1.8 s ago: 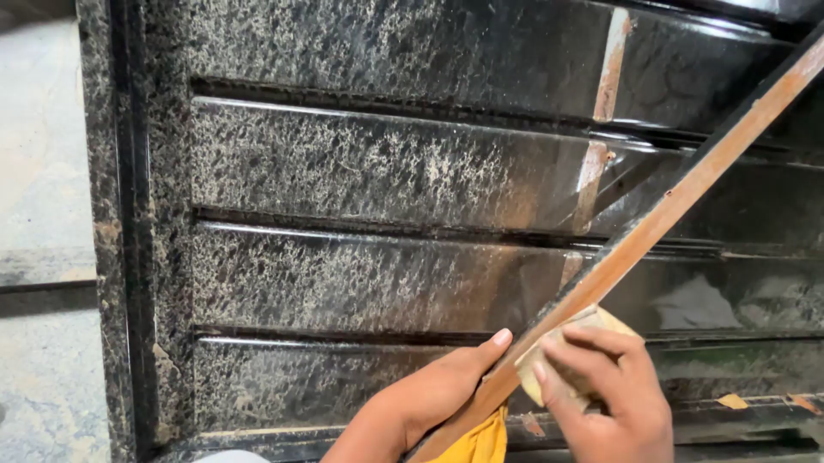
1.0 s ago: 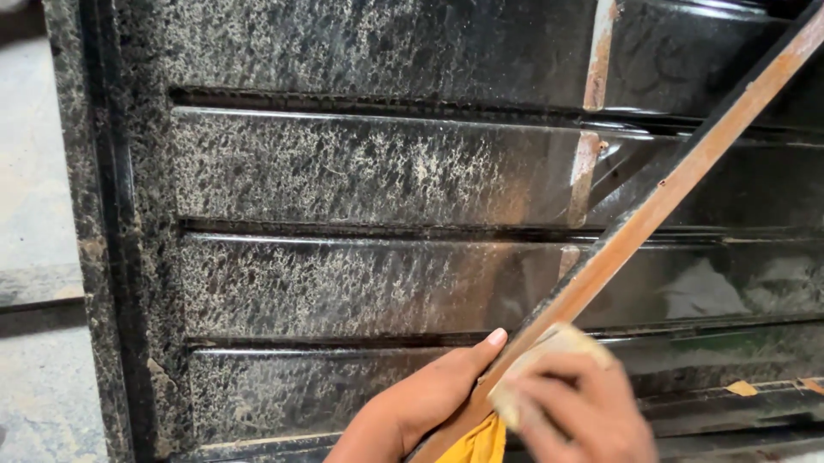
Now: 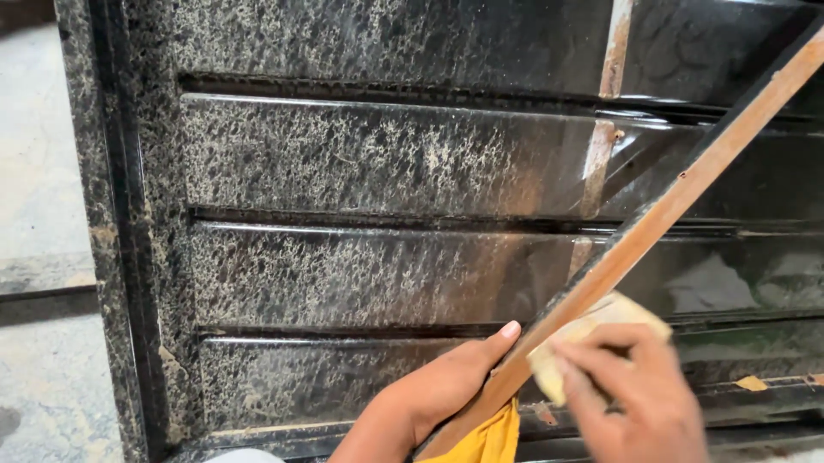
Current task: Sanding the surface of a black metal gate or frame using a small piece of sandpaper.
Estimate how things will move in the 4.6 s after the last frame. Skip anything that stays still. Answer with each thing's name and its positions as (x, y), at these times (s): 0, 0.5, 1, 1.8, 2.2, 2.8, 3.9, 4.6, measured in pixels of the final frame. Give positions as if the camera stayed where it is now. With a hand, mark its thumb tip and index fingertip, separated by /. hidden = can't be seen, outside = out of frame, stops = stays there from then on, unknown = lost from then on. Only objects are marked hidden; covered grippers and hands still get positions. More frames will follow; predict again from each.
folded yellowish sandpaper: (592, 337) (555, 351) (552, 368) (586, 338) (575, 353) (572, 346) (543, 351) (545, 341)
left hand: (511, 330)/(531, 378) (506, 330)/(535, 374) (501, 333)/(531, 375) (498, 329)/(520, 373) (500, 330)/(523, 374) (499, 331)/(520, 373) (499, 328)/(534, 361) (495, 332)/(528, 366)
right hand: (565, 369)/(563, 342) (551, 404)/(534, 364) (561, 410)/(526, 374) (588, 380)/(557, 339) (583, 400)/(549, 365) (581, 388)/(541, 355) (538, 412)/(504, 368) (541, 400)/(516, 355)

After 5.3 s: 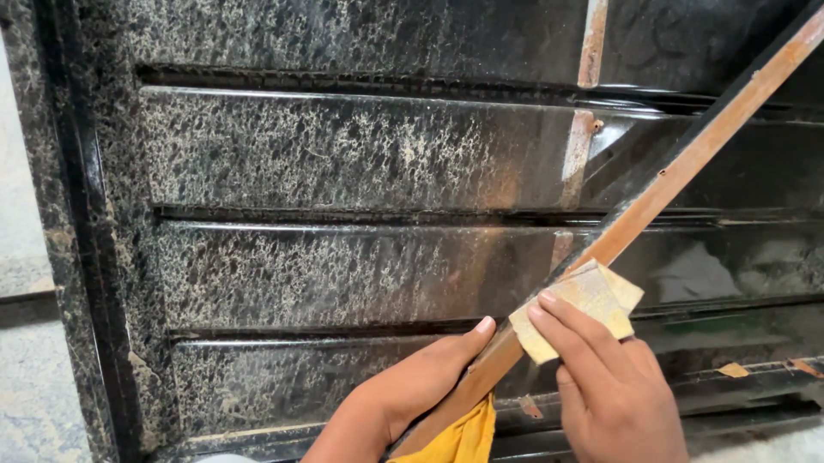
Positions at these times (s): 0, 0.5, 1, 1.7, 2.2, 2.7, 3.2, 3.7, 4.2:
folded yellowish sandpaper: (578, 309) (525, 350) (566, 319) (572, 319) (570, 318) (590, 306) (535, 351) (576, 328) (546, 362)
right hand: (564, 370)/(541, 313) (529, 404)/(493, 371) (575, 368)/(539, 331) (575, 368)/(544, 330) (568, 375)/(547, 331) (591, 363)/(559, 314) (548, 411)/(520, 369) (584, 388)/(555, 337) (562, 421)/(527, 384)

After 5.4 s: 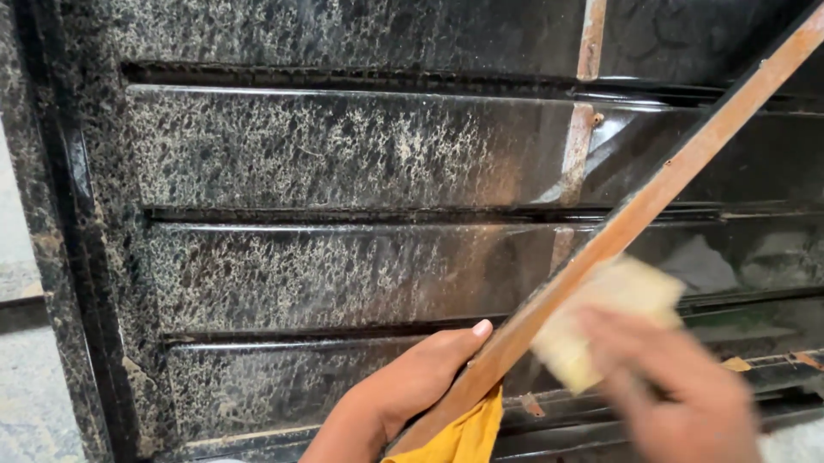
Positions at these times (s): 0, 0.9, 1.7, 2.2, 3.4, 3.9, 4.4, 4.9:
folded yellowish sandpaper: (605, 316) (571, 342) (605, 312) (554, 329) (605, 292) (541, 363) (580, 336) (611, 318)
yellow cloth: (465, 432) (481, 423) (485, 423) (484, 419) (475, 421) (486, 429) (491, 419) (490, 419)
left hand: (484, 329)/(501, 368) (485, 334)/(496, 375) (486, 337)/(496, 381) (478, 337)/(501, 372) (482, 332)/(493, 370) (492, 339)/(517, 375) (482, 341)/(489, 371) (477, 359)/(480, 349)
right hand: (597, 358)/(592, 321) (583, 363)/(606, 332) (589, 318)/(616, 283) (540, 334)/(561, 315) (587, 297)/(588, 274) (525, 378)/(540, 320) (561, 346)/(568, 330) (596, 321)/(581, 306)

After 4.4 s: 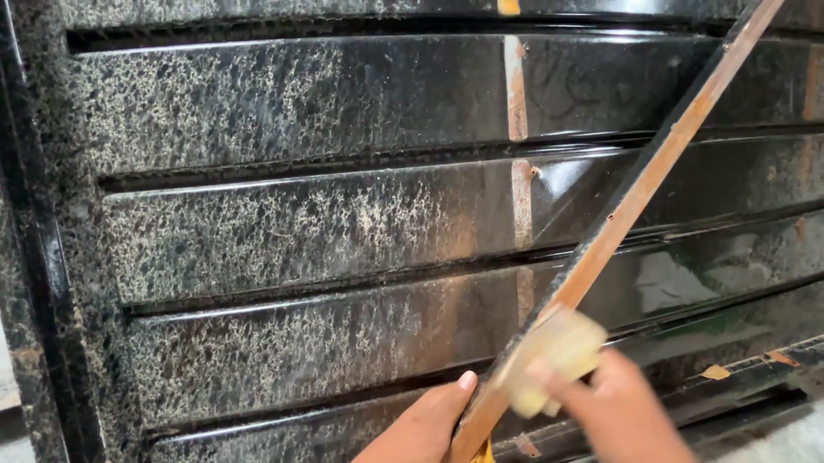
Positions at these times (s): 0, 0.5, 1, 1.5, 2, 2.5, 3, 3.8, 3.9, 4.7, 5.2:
folded yellowish sandpaper: (554, 358) (576, 337) (565, 341) (532, 382) (561, 353) (544, 375) (577, 339) (523, 401) (553, 364) (569, 341) (516, 395)
yellow cloth: (484, 455) (483, 456) (482, 456) (483, 457) (483, 458) (491, 457) (487, 454) (486, 459) (485, 459) outside outside
left hand: (464, 377)/(477, 406) (463, 396)/(467, 385) (464, 385)/(471, 396) (475, 386)/(498, 403) (472, 382)/(493, 413) (477, 378)/(501, 405) (472, 379)/(484, 410) (474, 381)/(496, 407) (469, 380)/(478, 400) (464, 378)/(479, 414) (475, 377)/(504, 413)
right hand: (537, 371)/(543, 353) (562, 342)/(550, 328) (549, 355)/(544, 336) (514, 383)/(512, 362) (550, 367)/(552, 334) (529, 387)/(536, 352) (556, 359)/(566, 344) (504, 411)/(514, 375) (536, 373)/(553, 357) (550, 354)/(553, 324) (502, 399)/(516, 359)

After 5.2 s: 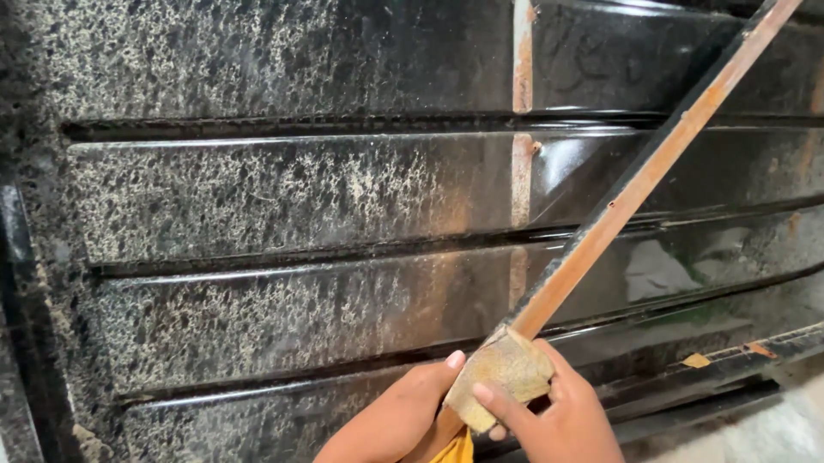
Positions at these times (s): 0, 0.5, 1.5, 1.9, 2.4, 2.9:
folded yellowish sandpaper: (500, 376) (564, 327) (584, 323) (632, 292) (504, 387) (571, 318)
yellow cloth: (456, 450) (453, 451) (469, 446) (470, 444) (471, 441) (471, 438)
left hand: (459, 357)/(487, 393) (454, 357)/(469, 394) (458, 361)/(473, 401) (457, 361)/(471, 391) (453, 359)/(478, 389) (460, 357)/(467, 386)
right hand: (486, 379)/(501, 340) (537, 333)/(559, 312) (571, 344)/(646, 285) (597, 330)/(613, 278) (537, 393)/(516, 362) (585, 357)/(553, 323)

